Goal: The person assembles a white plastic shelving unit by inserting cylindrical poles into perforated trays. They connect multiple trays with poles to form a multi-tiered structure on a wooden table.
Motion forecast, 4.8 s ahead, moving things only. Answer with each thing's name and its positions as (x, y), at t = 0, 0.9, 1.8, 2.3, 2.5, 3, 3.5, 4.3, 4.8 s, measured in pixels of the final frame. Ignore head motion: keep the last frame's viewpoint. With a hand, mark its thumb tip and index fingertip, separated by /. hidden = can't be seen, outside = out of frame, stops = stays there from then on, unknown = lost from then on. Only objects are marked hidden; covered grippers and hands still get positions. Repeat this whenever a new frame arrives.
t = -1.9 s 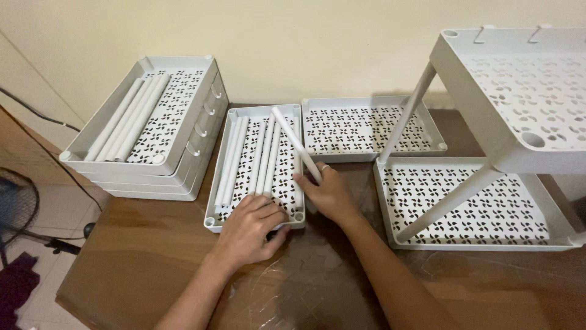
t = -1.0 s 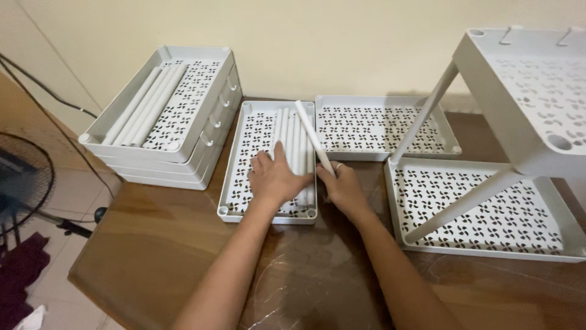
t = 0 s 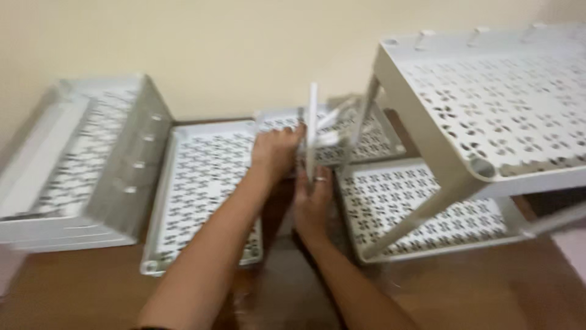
white perforated tray: (209, 193) (209, 193) (206, 194) (191, 194) (201, 178) (145, 136) (167, 63) (183, 90) (205, 93)
white plastic pole: (311, 136) (261, 160) (246, 176) (247, 171) (251, 177) (207, 196) (205, 189) (219, 200) (239, 204)
bunch of white poles: (328, 128) (299, 142) stops
left hand: (290, 151)/(298, 131) (200, 211)/(182, 183) (256, 259)/(249, 245) (198, 247)/(190, 235) (141, 244)/(154, 231) (30, 218)/(61, 194) (39, 151)/(84, 128) (97, 144)/(124, 127) (132, 155)/(157, 145)
right hand: (301, 173)/(308, 166) (263, 194)/(272, 187) (253, 207)/(260, 196) (255, 206)/(253, 194) (259, 207)/(256, 197) (232, 219)/(227, 204) (228, 210)/(221, 190) (236, 224)/(235, 213) (241, 212)/(233, 210)

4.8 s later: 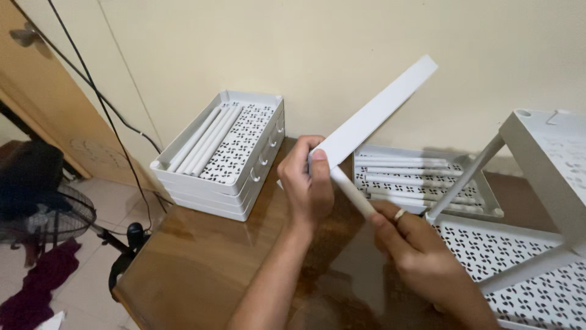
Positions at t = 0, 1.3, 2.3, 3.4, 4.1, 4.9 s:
white perforated tray: (364, 117) (349, 126) (338, 94) (327, 84) (279, 88) (259, 79)
white plastic pole: (368, 211) (356, 208) (351, 198) (349, 190) (339, 169) (363, 157)
white plastic pole: hidden (423, 203) (423, 203) (417, 198) (391, 158) (350, 141)
left hand: (319, 151)/(325, 148) (327, 144)/(324, 162) (356, 152)/(339, 166) (326, 145)/(312, 163) (265, 131)/(269, 152) (248, 129)/(254, 143)
right hand: (373, 217)/(358, 215) (358, 217)/(357, 208) (376, 186)/(373, 182) (365, 193)/(365, 187) (348, 166)/(354, 157) (288, 158)/(294, 142)

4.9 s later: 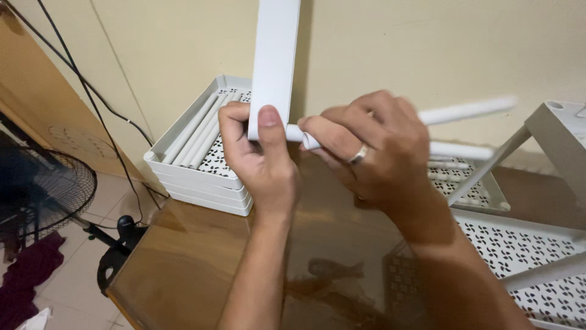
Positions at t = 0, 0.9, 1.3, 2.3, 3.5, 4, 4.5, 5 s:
white perforated tray: (275, 50) (276, 68) (357, 60) (312, 86) (379, 100) (375, 104) (366, 87) (353, 95)
white plastic pole: (389, 144) (434, 71) (489, 49) hidden (496, 81) (499, 88) (502, 72) (526, 83)
white plastic pole: (412, 120) (315, 161) (371, 152) (397, 179) (423, 193) (421, 194) (429, 202) (419, 207)
left hand: (261, 109)/(265, 125) (269, 100)/(279, 115) (375, 131)/(358, 107) (310, 106)/(309, 90) (334, 116)/(348, 109) (335, 118)/(341, 139) (340, 119)/(338, 134) (342, 119)/(336, 131)
right hand: (304, 143)/(311, 126) (304, 161)/(310, 119) (341, 137)/(355, 122) (343, 181)/(337, 138) (355, 182)/(354, 169) (353, 174)/(356, 172) (361, 177)/(362, 181) (359, 176)/(355, 176)

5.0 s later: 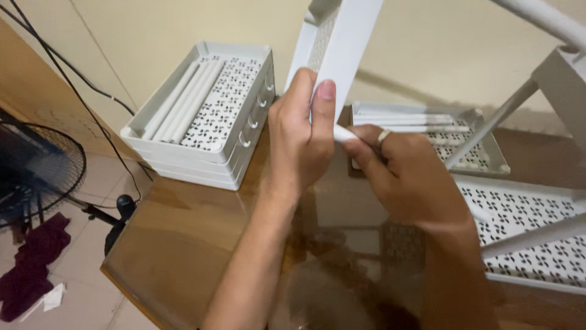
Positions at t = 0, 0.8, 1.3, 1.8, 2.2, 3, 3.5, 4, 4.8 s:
white perforated tray: (337, 50) (341, 39) (359, 54) (362, 38) (315, 34) (276, 100) (284, 90) (288, 77) (280, 77)
white plastic pole: (542, 18) (554, 3) (518, 25) outside outside outside outside outside outside
white plastic pole: (410, 174) (411, 167) (438, 183) (454, 185) (433, 146) (365, 27) (384, 19) (399, 11) (401, 9)
white plastic pole: hidden hidden hidden hidden hidden hidden (430, 165) (426, 158) (429, 154)
left hand: (325, 80)/(320, 95) (344, 97)/(337, 116) (347, 107)/(342, 110) (353, 104)/(343, 102) (324, 94)/(318, 95) (270, 63)/(270, 57) (301, 61)/(282, 51) (316, 64)/(305, 70) (330, 139)/(307, 133)
right hand: (349, 145)/(345, 145) (367, 158)/(363, 150) (360, 166)/(355, 160) (363, 166)/(362, 153) (349, 151)/(360, 124) (403, 103)/(422, 67) (374, 155)/(377, 135) (368, 150)/(373, 145) (381, 147)/(379, 140)

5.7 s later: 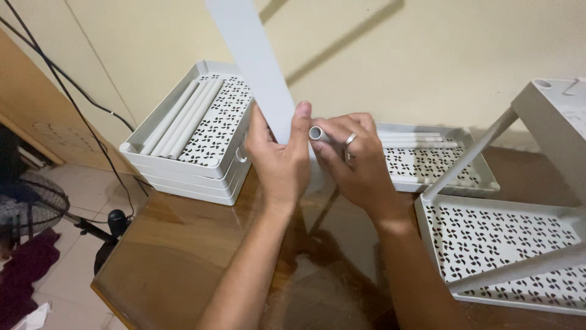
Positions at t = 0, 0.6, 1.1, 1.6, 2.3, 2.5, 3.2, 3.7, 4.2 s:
white perforated tray: (261, 78) (263, 87) (339, 72) (332, 95) (303, 116) (309, 119) (323, 144) (310, 151) (293, 150)
white plastic pole: hidden hidden hidden hidden (374, 104) (382, 122) hidden hidden hidden
white plastic pole: hidden hidden hidden hidden hidden (396, 41) (425, 88) (414, 80) (384, 79)
white plastic pole: (322, 136) (308, 153) (381, 132) (377, 141) (358, 147) (365, 137) (419, 168) (402, 165) (409, 166)
left hand: (304, 104)/(290, 101) (270, 113)/(251, 67) (333, 163)/(366, 129) (353, 177)/(369, 137) (304, 115)/(319, 107) (307, 111)/(311, 96) (322, 115)/(320, 133) (281, 96)/(309, 121) (285, 104)/(305, 126)
right hand: (316, 142)/(314, 119) (292, 195)/(296, 117) (328, 179)/(341, 118) (373, 184)/(341, 110) (366, 139)/(345, 101) (356, 134)/(351, 103) (361, 148)/(364, 124) (324, 150)/(323, 134) (318, 141)/(320, 130)

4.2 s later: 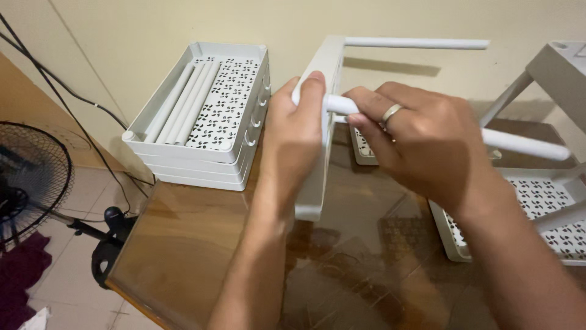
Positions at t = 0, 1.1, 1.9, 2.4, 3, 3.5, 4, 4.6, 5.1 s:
white perforated tray: (320, 124) (329, 68) (316, 75) (318, 89) (322, 99) (320, 106) (324, 109) (311, 108) (349, 90)
white plastic pole: hidden (377, 61) (370, 63) (374, 77) (388, 84) (387, 89) (389, 82) (391, 71) (415, 58)
white plastic pole: (417, 43) hidden hidden hidden hidden hidden (356, 33) (321, 15) hidden
white plastic pole: (444, 128) (489, 117) (454, 99) (448, 96) (449, 98) (450, 93) (456, 76) (384, 36) outside
white plastic pole: (439, 147) (439, 147) (439, 147) (439, 147) (419, 158) (418, 155) (350, 150) (394, 164) (426, 160)
left hand: (314, 76)/(331, 99) (343, 80)/(351, 87) (319, 79)/(330, 93) (317, 81)/(327, 84) (310, 85)/(318, 92) (307, 86)/(315, 92) (300, 80)/(322, 99) (260, 66)/(301, 79) (410, 127)/(392, 113)
right hand: (349, 112)/(349, 100) (369, 122)/(373, 95) (370, 116)/(374, 102) (384, 119)/(396, 105) (373, 154)/(372, 149) (365, 156)/(365, 149) (335, 150)/(337, 138) (320, 191)/(333, 138) (339, 181)/(396, 128)

